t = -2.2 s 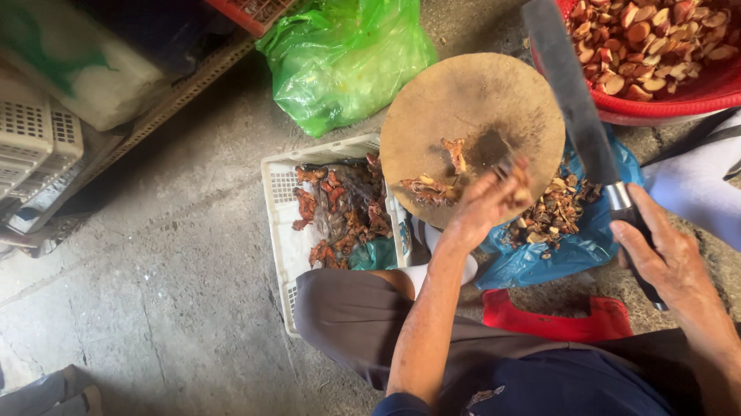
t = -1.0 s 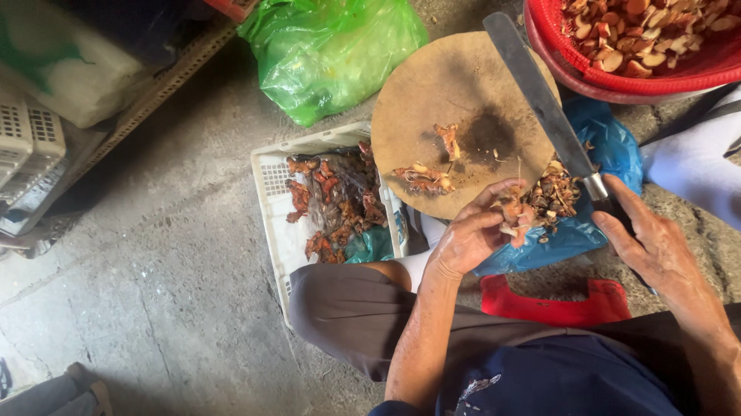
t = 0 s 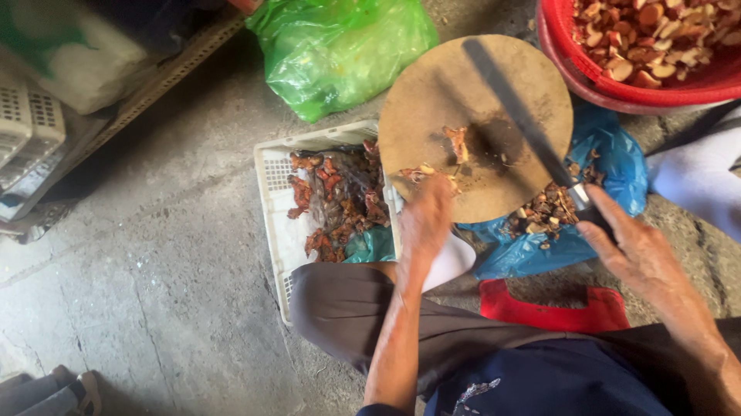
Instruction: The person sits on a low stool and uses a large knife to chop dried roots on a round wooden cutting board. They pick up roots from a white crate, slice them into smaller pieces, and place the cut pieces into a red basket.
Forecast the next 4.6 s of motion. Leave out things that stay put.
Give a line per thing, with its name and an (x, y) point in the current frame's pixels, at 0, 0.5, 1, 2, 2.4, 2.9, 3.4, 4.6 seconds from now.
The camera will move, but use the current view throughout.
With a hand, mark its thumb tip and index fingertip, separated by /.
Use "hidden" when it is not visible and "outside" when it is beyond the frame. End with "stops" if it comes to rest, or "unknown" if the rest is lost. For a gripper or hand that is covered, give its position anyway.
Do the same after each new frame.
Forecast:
large knife with black handle: (540, 144) (547, 148) (503, 137) (490, 140) (486, 145) (484, 153) (576, 170) (504, 148)
short dried root piece: (457, 143) (474, 149) (480, 156) (482, 154) (480, 160) (475, 164) hidden hidden
long gnarled dried root: (426, 176) (426, 176) (426, 176) (426, 176) (426, 176) (426, 176) (426, 176) (486, 172)
left hand: (450, 189)/(450, 184) (465, 150)/(459, 144) (485, 161)/(478, 158) (487, 170)/(477, 165) (482, 167)/(475, 160) (479, 169)/(473, 164) (405, 190)/(401, 166) (472, 191)/(456, 182)
right hand: (583, 230)/(590, 190) (585, 234)/(595, 191) (553, 207)/(551, 166) (539, 211)/(537, 168) (539, 209)/(538, 170) (540, 221)/(536, 179) (629, 223)/(637, 198) (552, 235)/(560, 191)

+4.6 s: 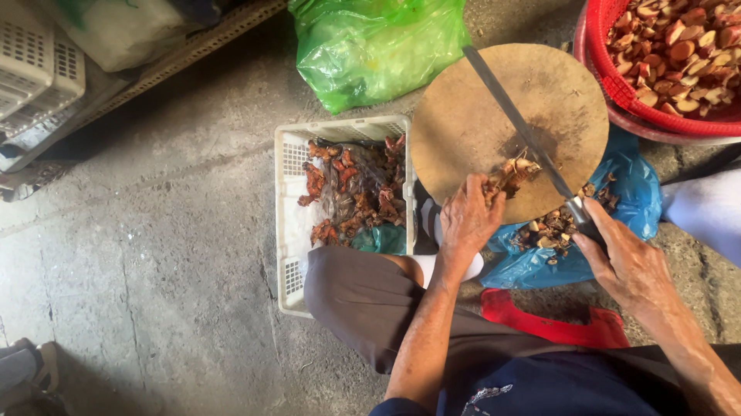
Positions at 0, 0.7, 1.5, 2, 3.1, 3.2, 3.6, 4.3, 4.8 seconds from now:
large knife with black handle: (538, 153) (544, 152) (525, 144) (529, 150) (505, 163) (518, 158) (710, 123) (658, 156) (542, 119)
long gnarled dried root: (507, 178) (517, 185) (515, 183) (508, 187) (489, 188) (481, 185) (511, 182) (583, 175) (524, 162)
left hand: (500, 192)/(483, 182) (507, 204)/(499, 200) (493, 197)/(493, 190) (496, 196)/(498, 207) (470, 199)/(474, 209) (465, 194)/(475, 200) (544, 137)/(529, 135) (566, 188)/(566, 171) (511, 179)/(497, 171)
right hand: (577, 242)/(590, 199) (579, 230)/(586, 190) (577, 224)/(580, 182) (566, 222)/(572, 183) (553, 234)/(552, 196) (563, 235)/(567, 192) (718, 261)/(733, 233) (674, 258)/(692, 216) (583, 218)/(594, 175)

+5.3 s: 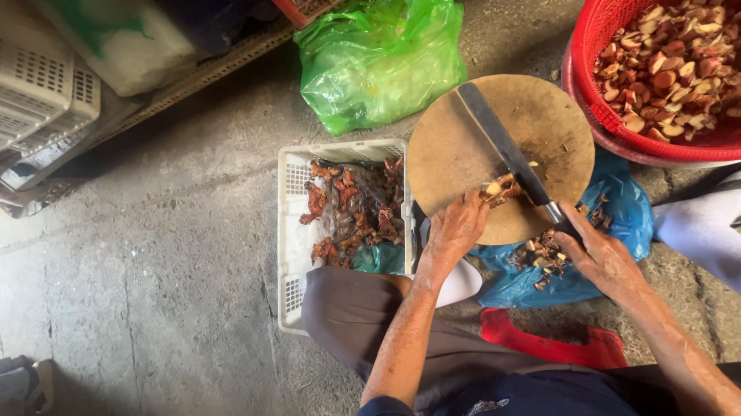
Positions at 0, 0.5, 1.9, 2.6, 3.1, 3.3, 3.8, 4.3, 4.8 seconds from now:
large knife with black handle: (522, 170) (509, 168) (524, 167) (515, 145) (506, 151) (502, 171) (492, 170) (536, 209) (600, 165)
long gnarled dried root: (498, 190) (500, 191) (508, 194) (499, 193) (498, 191) (497, 193) (498, 193) (473, 190) (492, 188)
left hand: (485, 208)/(475, 198) (478, 197)/(478, 193) (480, 206)/(483, 196) (485, 207)/(480, 207) (487, 205)/(481, 206) (489, 204)/(483, 204) (485, 203)/(477, 201) (465, 203)/(458, 196) (484, 196)/(478, 186)
right hand: (558, 241)/(565, 204) (554, 234)/(555, 195) (567, 233)/(569, 198) (557, 236)/(564, 198) (552, 241)/(557, 199) (546, 243)/(547, 200) (539, 249)/(539, 208) (591, 273)/(585, 232) (633, 237)/(643, 203)

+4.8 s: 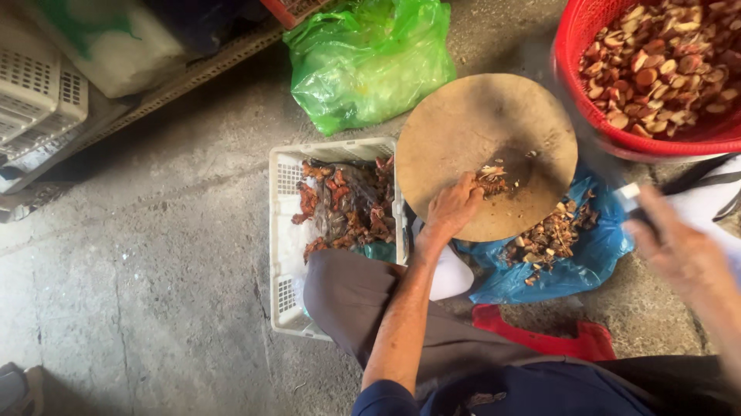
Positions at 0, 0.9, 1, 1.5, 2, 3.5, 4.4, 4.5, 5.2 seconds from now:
large knife with black handle: (596, 156) (512, 162) (514, 162) (524, 147) (499, 176) (487, 171) (521, 162) (516, 159) (493, 166)
long gnarled dried root: (490, 180) (500, 182) (509, 181) (513, 174) (511, 190) (490, 185) (488, 179) (489, 182) (496, 185)
left hand: (482, 189)/(475, 179) (494, 183)/(491, 169) (502, 184)/(500, 167) (505, 180)/(502, 174) (503, 185)/(500, 184) (488, 194)/(483, 187) (482, 186)/(474, 187) (484, 187)/(476, 188) (491, 191)/(484, 190)
right hand: (629, 227)/(639, 194) (552, 235)/(557, 196) (553, 234)/(559, 196) (560, 227)/(571, 188) (556, 240)/(554, 206) (546, 238)/(545, 201) (558, 239)/(568, 199) (559, 241)/(569, 200) (534, 236)/(536, 196)

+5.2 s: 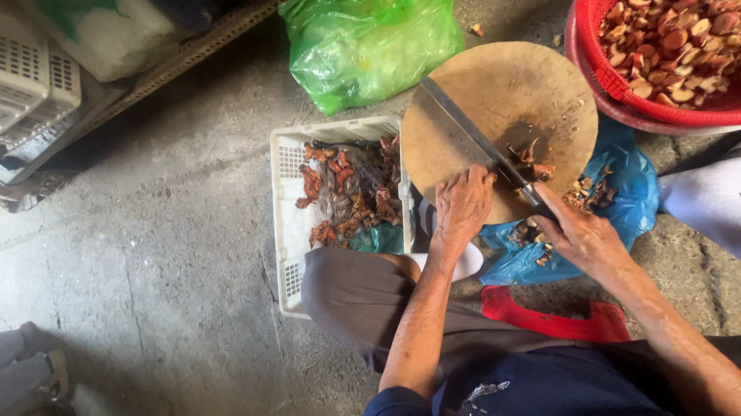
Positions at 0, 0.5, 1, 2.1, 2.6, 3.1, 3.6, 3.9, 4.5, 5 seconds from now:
large knife with black handle: (491, 153) (486, 159) (488, 150) (505, 143) (609, 127) (571, 152) (500, 129) (497, 149) (494, 150) (628, 80)
long gnarled dried root: (494, 176) (493, 174) (493, 179) (484, 185) (447, 175) (447, 175) (484, 165) hidden hidden hidden
left hand: (490, 179)/(482, 178) (487, 179)/(478, 179) (488, 191)/(481, 185) (479, 193)/(471, 190) (523, 175)/(515, 149) (504, 183)/(503, 176) (492, 171)/(485, 150) (498, 171)/(497, 163) (502, 182)/(493, 165) (550, 193)/(539, 188)
right hand: (536, 224)/(537, 183) (533, 230)/(532, 189) (528, 220)/(530, 178) (544, 220)/(551, 179) (635, 237)/(652, 194) (610, 243)/(616, 210) (556, 220)/(561, 177) (551, 218)/(550, 179) (546, 221)/(547, 183) (649, 176)/(667, 135)

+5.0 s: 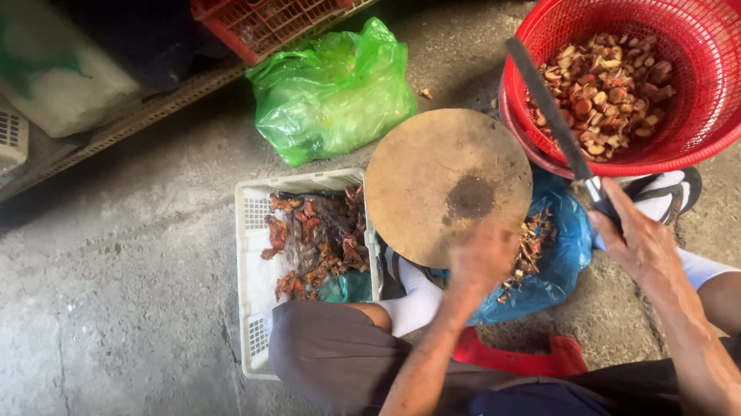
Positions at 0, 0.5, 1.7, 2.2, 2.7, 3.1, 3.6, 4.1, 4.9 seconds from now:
large knife with black handle: (565, 139) (498, 205) hidden hidden hidden (539, 183) (528, 174) (499, 174) (499, 193)
reddish forked root: (308, 217) (308, 217) (308, 217) (308, 217) (311, 214) (380, 200) (475, 212) (476, 207) (486, 217)
left hand: (513, 233)/(503, 230) (385, 198)/(367, 185) (339, 177)/(337, 176) (291, 210)/(281, 212) (303, 217)/(311, 217) (359, 213)/(373, 217) (467, 227)/(462, 207) (466, 227)/(456, 212) (471, 230)/(467, 211)
right hand: (592, 218)/(601, 183) (548, 265)/(545, 228) unknown

